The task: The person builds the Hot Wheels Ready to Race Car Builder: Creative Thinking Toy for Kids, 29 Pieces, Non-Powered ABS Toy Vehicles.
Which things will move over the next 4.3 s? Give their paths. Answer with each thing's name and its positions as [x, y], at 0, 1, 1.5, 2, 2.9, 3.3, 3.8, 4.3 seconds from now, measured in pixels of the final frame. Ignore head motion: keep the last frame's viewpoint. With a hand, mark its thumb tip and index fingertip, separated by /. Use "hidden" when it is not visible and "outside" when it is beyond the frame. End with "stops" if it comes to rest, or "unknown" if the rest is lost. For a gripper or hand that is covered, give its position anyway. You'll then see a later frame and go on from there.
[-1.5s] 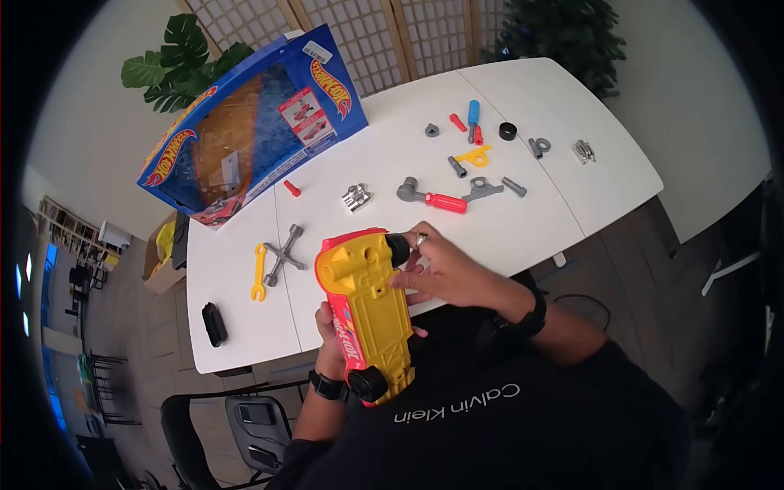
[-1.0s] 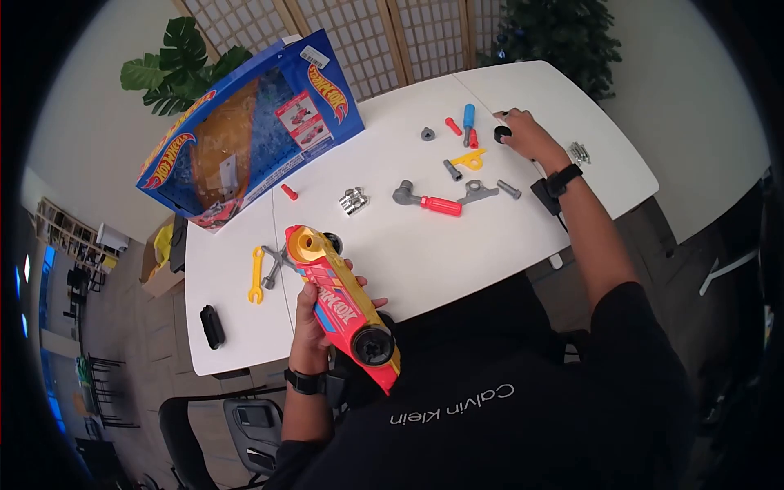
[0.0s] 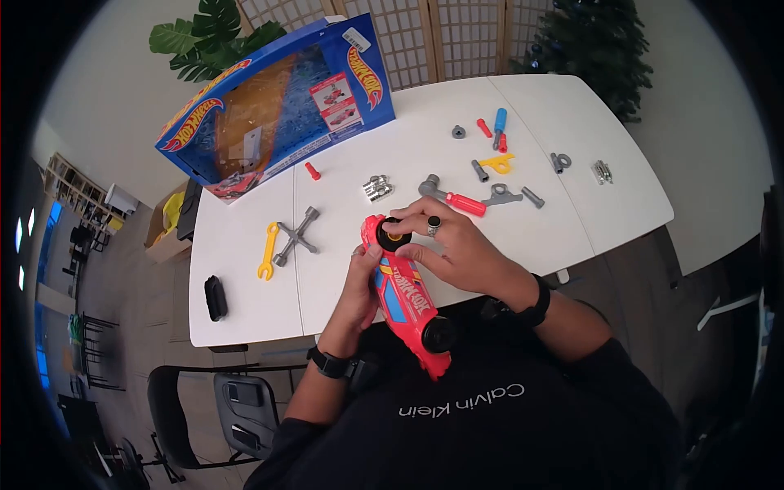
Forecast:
black toy wheel: [392, 234] [402, 234] [416, 231] [413, 232] [403, 230] [390, 235] stops
gray hubcap ring: [564, 160] [564, 160] [564, 160] [564, 160] [520, 173] [467, 196] [388, 234] [386, 238]
left hand: [369, 241]/[399, 239] [381, 236]/[406, 235] [395, 237]/[410, 228] [382, 231]/[405, 235] stops
right hand: [405, 254]/[395, 226] [418, 255]/[416, 225] [429, 250]/[414, 213] [494, 187]/[488, 161] [519, 167]/[519, 165] [407, 245]/[396, 234] [406, 257]/[392, 236] [400, 269]/[384, 244]

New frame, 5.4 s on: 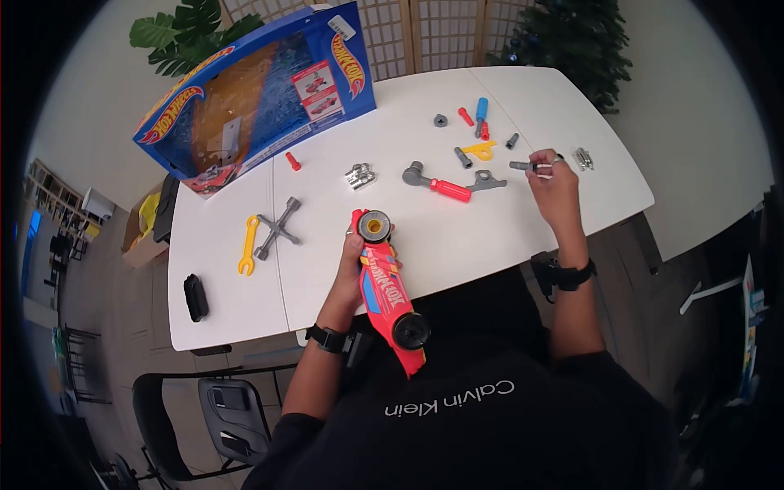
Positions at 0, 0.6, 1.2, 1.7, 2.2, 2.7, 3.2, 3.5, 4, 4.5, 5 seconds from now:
red and yellow toy car body: [387, 290] [391, 291] [393, 291] [393, 293] [394, 293] [398, 296] [400, 296] [402, 295] [341, 296] [413, 256] [411, 264]
black toy wheel: [374, 227] [378, 225] [383, 222] [382, 225] [383, 227] [389, 226] [393, 228] [393, 226] [265, 256] [336, 274] [444, 336]
gray hubcap ring: [375, 227] [378, 226] [384, 222] [382, 225] [382, 228] [387, 228] [392, 229] [394, 228] [258, 260] hidden hidden
gray toy bolt: [523, 165] [464, 190] [386, 224] [383, 226] [383, 227] hidden hidden hidden [257, 257] [323, 263] [455, 334]
left hand: [350, 229]/[387, 224] [346, 229]/[379, 223] [358, 229]/[382, 222] [357, 231]/[377, 218] [357, 230]/[372, 214] [368, 235]/[379, 212] [372, 232]/[381, 218] [377, 232]/[384, 218] [255, 273]/[291, 225] [276, 261]/[349, 231] [400, 276]/[395, 245]
right hand: [527, 171]/[528, 160] [396, 221]/[376, 217] [420, 217]/[409, 211] [397, 231]/[390, 222] [397, 231]/[388, 217] [384, 234]/[402, 226] [408, 232]/[403, 222] [413, 239]/[409, 227] [388, 282]/[377, 289] [449, 181]/[457, 166] [443, 135]/[437, 164]

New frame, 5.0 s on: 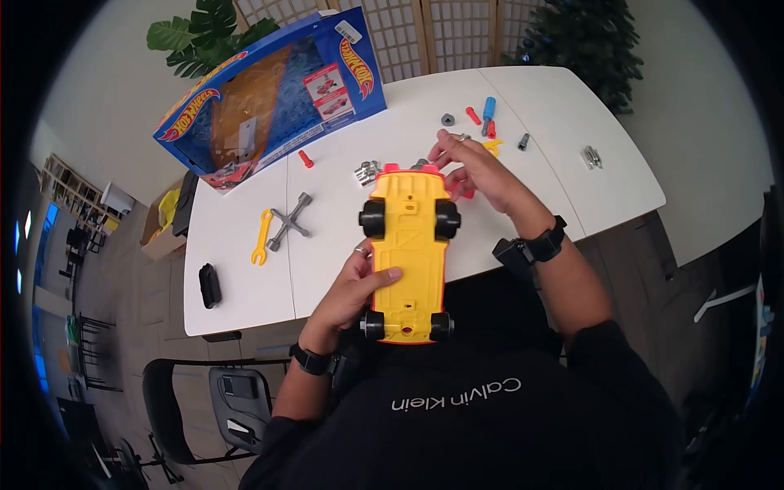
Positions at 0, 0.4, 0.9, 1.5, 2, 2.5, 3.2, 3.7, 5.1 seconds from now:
red and yellow toy car body: [409, 255] [357, 232] [353, 224] [345, 210] [352, 212] [347, 220] [328, 223] [333, 220] [330, 217]
black toy wheel: [440, 326] [407, 264] [407, 243] [409, 214] [412, 220] [407, 232] [389, 229] [392, 233] [391, 221]
gray toy bolt: [452, 326] [419, 259] [417, 235] [418, 205] [420, 211] [416, 224] [397, 219] [401, 223] hidden
yellow bumper piece: [492, 146] [484, 148] [485, 148] [422, 247] [410, 256] [403, 266] [390, 264] [393, 267] [396, 263]
gray wide-head screw: [448, 119] [448, 119] [448, 119] [448, 119] [448, 119] [448, 119] [450, 116] [472, 148] [376, 258]
left hand: [397, 265]/[396, 236] [352, 249]/[351, 225] [349, 244]/[349, 220] [364, 226]/[360, 211] [397, 257]/[381, 225] [395, 270]/[363, 233] [375, 269]/[339, 239] [378, 269]/[343, 237] [384, 259]/[342, 228]
right hand: [438, 130]/[436, 159] [495, 150]/[483, 134] [493, 156]/[484, 139] [417, 238]/[433, 213] [406, 247]/[433, 228] [439, 183]/[460, 180] [454, 117]/[450, 116] [483, 146]/[467, 132] [384, 254]/[380, 240]

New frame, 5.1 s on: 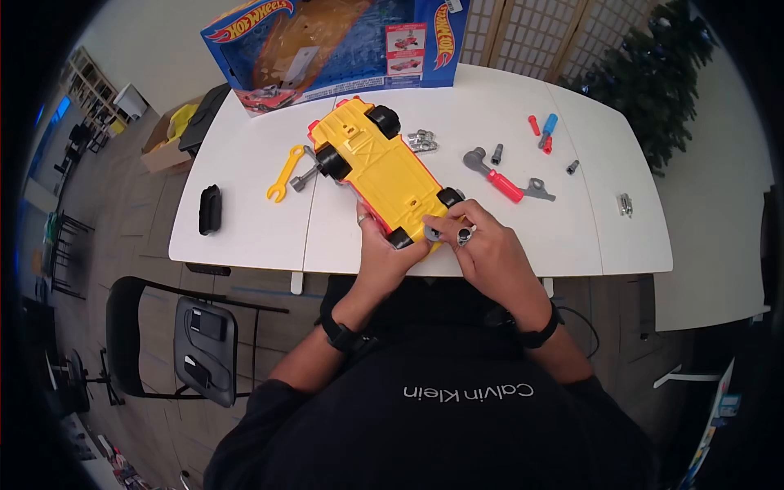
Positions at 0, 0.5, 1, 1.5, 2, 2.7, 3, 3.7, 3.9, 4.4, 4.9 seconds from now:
red and yellow toy car body: [383, 173] [388, 171] [397, 175] [394, 173] [384, 162] [414, 216] [408, 217] stops
black toy wheel: [450, 198] [456, 204] [460, 209] [463, 214] [462, 209] hidden hidden hidden hidden hidden hidden
gray wide-head screw: [432, 233] [439, 229] [452, 239] [447, 243] [450, 244] hidden hidden hidden hidden hidden hidden
chrome engine with two holes: [421, 141] [421, 141] [421, 141] [421, 141] [421, 141] [421, 141] [421, 141] [417, 137] [437, 154] [442, 211] [446, 218]
left hand: [431, 236]/[391, 189] [436, 235]/[394, 186] [442, 245]/[407, 192] [434, 246]/[396, 186] [432, 235]/[393, 177] [385, 220]/[395, 184] [389, 238]/[387, 194] [400, 246]/[367, 193] [398, 242]/[368, 190] stops
right hand: [440, 231]/[441, 215] [464, 238]/[466, 226] [462, 242]/[448, 222] [460, 247]/[443, 224] [455, 251]/[448, 224] [473, 255]/[488, 192] [470, 254]/[480, 199] [425, 149]/[416, 130] [445, 171]/[439, 142] [458, 223]/[452, 193] [498, 166]/[497, 156]

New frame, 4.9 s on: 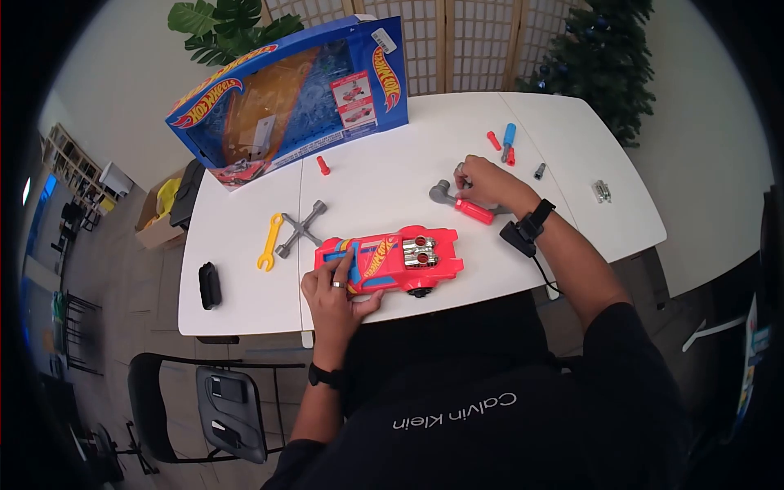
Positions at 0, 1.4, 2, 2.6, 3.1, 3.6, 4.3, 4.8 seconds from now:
gray toy bolt: [463, 175] hidden hidden hidden hidden hidden [476, 240] [476, 240]
gray toy bolt: [540, 170] [540, 170] [540, 170] [540, 170] [540, 170] [540, 170] [543, 166] [518, 173]
left hand: [381, 287]/[349, 249] [412, 285]/[407, 258] [418, 286]/[413, 258] [433, 287]/[433, 258] [451, 289]/[451, 262] stops
right hand: [465, 193]/[462, 183] [419, 229]/[420, 214] [441, 236]/[445, 227] [451, 246]/[449, 232] [460, 249]/[469, 249] [466, 249]/[473, 244] [528, 169]/[540, 167] [524, 176]/[522, 168]

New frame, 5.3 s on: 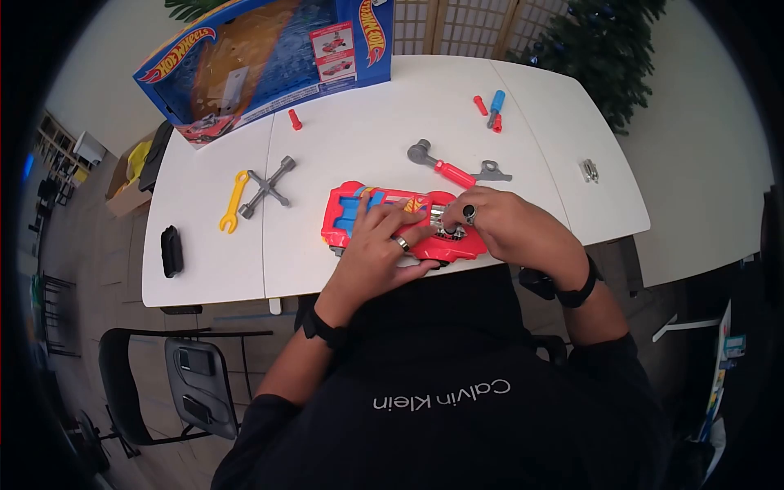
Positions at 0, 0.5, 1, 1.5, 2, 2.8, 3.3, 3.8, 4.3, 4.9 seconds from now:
gray toy bolt: [492, 163] [474, 191] [451, 226] hidden hidden [456, 212] [456, 212] [456, 212] hidden hidden
small chrome engine piece: [589, 171] [589, 171] [589, 171] [589, 171] [589, 171] [586, 177] [584, 181] [513, 171] [355, 220] [349, 215]
left hand: [429, 262]/[430, 228] [430, 260]/[431, 228] [433, 262]/[433, 225] [432, 261]/[434, 229] [431, 258]/[434, 227] [434, 257]/[443, 212] [374, 250]/[350, 175] [376, 251]/[332, 180] [370, 253]/[328, 181] [372, 252]/[324, 184]
right hand: [472, 220]/[450, 217] [453, 230]/[457, 210] [457, 227]/[458, 212] [458, 235]/[463, 226] [465, 237]/[464, 230] [576, 155]/[568, 142] [573, 174]/[582, 172] [528, 170]/[499, 150] [350, 233]/[352, 203] [371, 266]/[358, 212]

